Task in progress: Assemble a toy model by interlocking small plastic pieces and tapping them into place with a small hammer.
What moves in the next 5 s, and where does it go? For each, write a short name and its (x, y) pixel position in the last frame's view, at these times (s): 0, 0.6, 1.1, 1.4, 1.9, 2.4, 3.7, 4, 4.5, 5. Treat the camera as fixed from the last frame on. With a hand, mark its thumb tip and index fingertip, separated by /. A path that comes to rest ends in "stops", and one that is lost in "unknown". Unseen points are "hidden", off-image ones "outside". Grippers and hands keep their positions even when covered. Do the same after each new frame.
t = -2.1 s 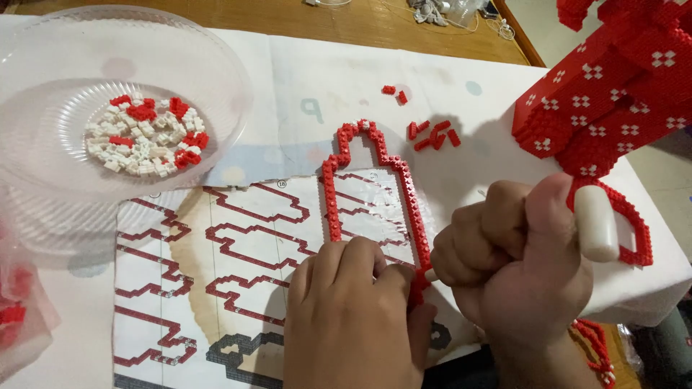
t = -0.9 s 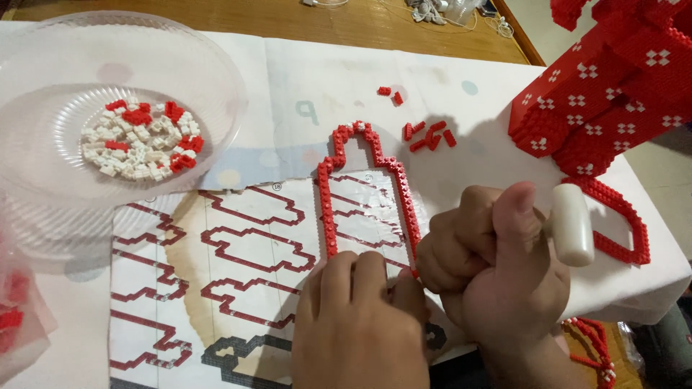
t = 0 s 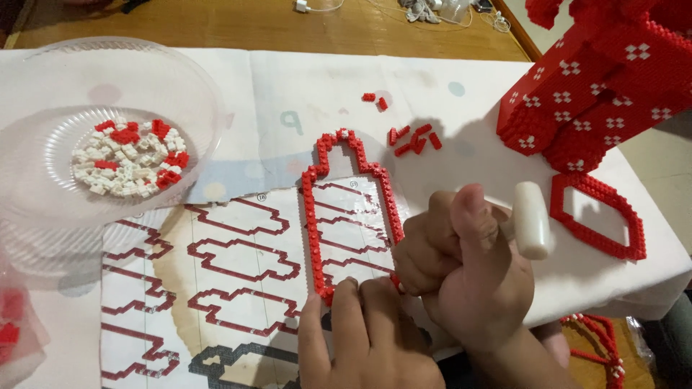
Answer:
small white hammer: (506, 228) (474, 229) (564, 254) (540, 226) (455, 293) (449, 292) hidden hidden (454, 239) (413, 219)
long stepped red brick frame: (353, 225) (355, 225) (357, 226) (353, 229) (351, 230) (350, 232) (346, 235) (351, 223) (367, 219) (422, 178)
left hand: (406, 294)/(398, 317) (399, 292)/(396, 307) (410, 310)/(385, 299) (402, 314)/(387, 278) (403, 302)/(386, 285) (404, 305)/(387, 287) (403, 309)/(384, 292) (405, 311)/(387, 292) (380, 328)/(376, 282) (410, 382)/(345, 319)
right hand: (476, 186)/(466, 258) (447, 195)/(447, 252) (514, 245)/(532, 266) (504, 241)/(512, 237) (461, 331)/(444, 330) (470, 338)/(472, 355) (481, 348)/(466, 334) (544, 384)/(530, 361) (461, 264)/(483, 278) (445, 304)/(412, 307)

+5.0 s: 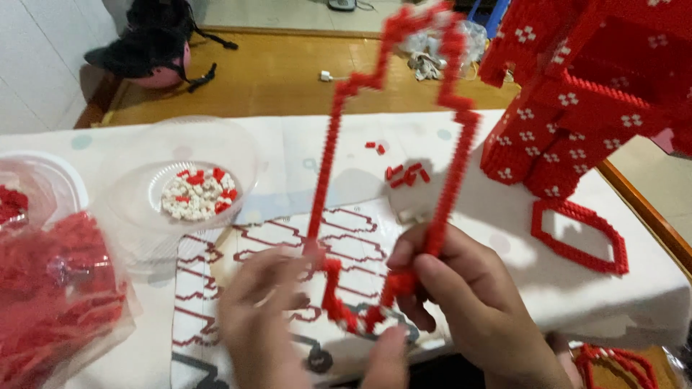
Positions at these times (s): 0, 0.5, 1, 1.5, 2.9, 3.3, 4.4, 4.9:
long stepped red brick frame: (389, 178) (355, 192) (362, 182) (314, 220) (324, 199) (333, 192) (326, 206) (354, 203)
left hand: (388, 308)/(342, 256) (358, 328)/(347, 283) (373, 319)/(315, 249) (354, 337)/(307, 268) (338, 319)/(265, 254) (344, 320)/(264, 256) (354, 313)/(282, 261) (301, 317)/(271, 260)
right hand: (411, 259)/(392, 267) (398, 273)/(366, 274) (382, 300)/(376, 261) (375, 326)/(361, 275) (363, 319)/(360, 252) (367, 321)/(373, 259) (373, 310)/(371, 256) (402, 305)/(426, 315)

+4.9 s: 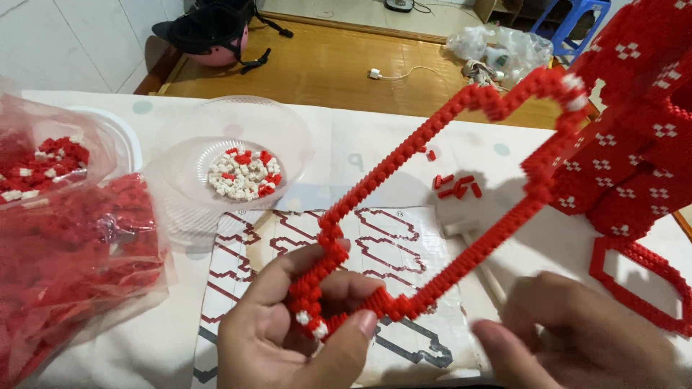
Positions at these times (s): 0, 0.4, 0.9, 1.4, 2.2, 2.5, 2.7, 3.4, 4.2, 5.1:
long stepped red brick frame: (438, 205) (476, 244) (508, 235) (497, 241) (480, 239) (474, 313) (463, 345) (452, 322) (304, 183) (356, 191)
left hand: (369, 312)/(341, 248) (390, 306)/(359, 235) (423, 308)/(404, 263) (413, 311)/(373, 252) (408, 313)/(381, 251) (400, 363)/(373, 340) unknown
right hand: (470, 319)/(494, 334) (430, 321)/(405, 297) (436, 303)/(429, 275) (431, 318)/(414, 283) (428, 317)/(421, 295) (435, 357)/(411, 336) outside/(412, 378) (423, 380)/(404, 361) (494, 260)/(514, 251) (447, 331)/(439, 294)

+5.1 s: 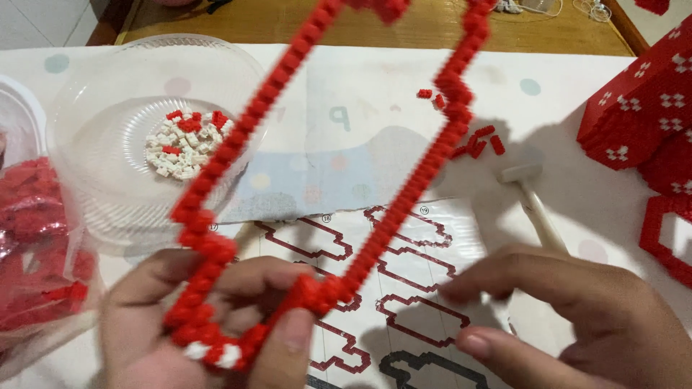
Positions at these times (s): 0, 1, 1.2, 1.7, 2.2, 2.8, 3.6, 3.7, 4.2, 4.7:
long stepped red brick frame: (324, 162) (462, 192) (474, 188) (507, 257) (506, 230) (434, 199) (459, 193) (436, 201) (400, 228) (352, 290)
left hand: (303, 311)/(208, 259) (370, 320)/(326, 251) (380, 315)/(323, 238) (370, 336)/(361, 295) (384, 334)/(344, 275) (343, 308)/(297, 228) (336, 316)/(279, 248) (341, 308)/(308, 253) (313, 337)/(326, 306) outside/(393, 305)
right hand: (452, 344)/(442, 290) (409, 343)/(396, 281) (412, 330)/(400, 272) (416, 333)/(409, 259) (415, 324)/(412, 317) (415, 297)/(388, 269) (406, 313)/(403, 267) (405, 306)/(402, 267) (424, 321)/(432, 282) (434, 333)/(422, 298)

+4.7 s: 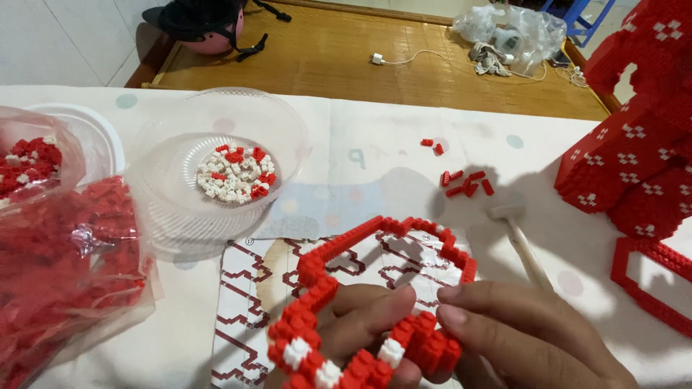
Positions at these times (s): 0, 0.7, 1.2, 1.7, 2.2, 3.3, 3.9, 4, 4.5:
long stepped red brick frame: (378, 292) (378, 306) (381, 294) (414, 260) (444, 269) (448, 282) (447, 286) (448, 286) (452, 293)
printed instruction sheet: (350, 333) (350, 333) (350, 333) (350, 333) (350, 333) (350, 333) (350, 333) (350, 333) (366, 296)
left hand: (406, 377)/(413, 301) (417, 347)/(412, 307) (412, 381)/(410, 312) (406, 331)/(414, 299) (393, 321)/(419, 309) (411, 312)/(409, 286) (404, 311)/(347, 353) (407, 314)/(342, 360) (412, 325)/(340, 385)
right hand: (443, 334)/(435, 300) (433, 341)/(452, 301) (455, 357)/(463, 325) (435, 367)/(440, 324) (445, 360)/(440, 305) (425, 326)/(432, 294) (428, 321)/(436, 302) (428, 322)/(434, 304) (439, 329)/(448, 322)

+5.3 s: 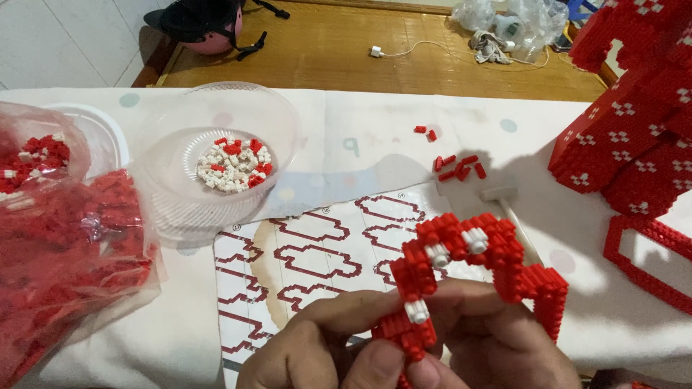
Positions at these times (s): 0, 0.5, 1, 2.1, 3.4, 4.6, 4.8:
long stepped red brick frame: (476, 297) (446, 284) (419, 279) (443, 308) (418, 316) (410, 321) (420, 319)
printed instruction sheet: (351, 297) (352, 310) (354, 308) (361, 297) (364, 287) stops
left hand: (392, 345)/(381, 353) (381, 314)/(333, 385) (396, 335)/(348, 348) outside/(467, 378) (413, 372)/(449, 346) (404, 371)/(452, 358) (412, 388)/outside
right hand: (423, 367)/(426, 299) (397, 319)/(415, 308) (415, 341)/(407, 307) outside (453, 387)/(454, 367) outside/(442, 386) outside

